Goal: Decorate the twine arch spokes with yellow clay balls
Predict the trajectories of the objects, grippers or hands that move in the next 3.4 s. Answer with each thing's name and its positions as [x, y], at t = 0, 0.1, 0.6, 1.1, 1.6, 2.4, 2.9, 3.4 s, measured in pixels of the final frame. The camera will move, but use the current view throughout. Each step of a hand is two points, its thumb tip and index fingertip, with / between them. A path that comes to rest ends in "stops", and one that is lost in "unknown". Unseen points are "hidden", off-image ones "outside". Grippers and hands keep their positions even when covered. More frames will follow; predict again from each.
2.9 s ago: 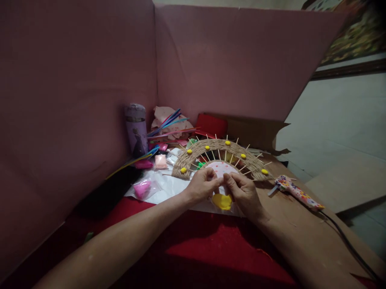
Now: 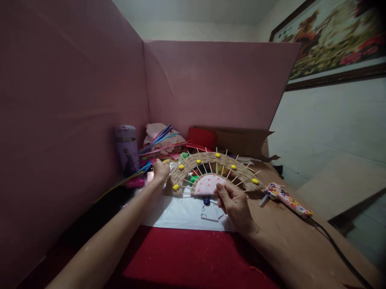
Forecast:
magenta clay packet: [135, 183] [135, 183] hidden hidden hidden [214, 194] [213, 197] [212, 200]
right hand: [217, 185]/[215, 195] [217, 186]/[215, 196] [215, 191]/[216, 203] [214, 193]/[216, 205] [214, 193]/[216, 204] [210, 193]/[212, 195] [209, 195]/[213, 202] [208, 194]/[213, 203]

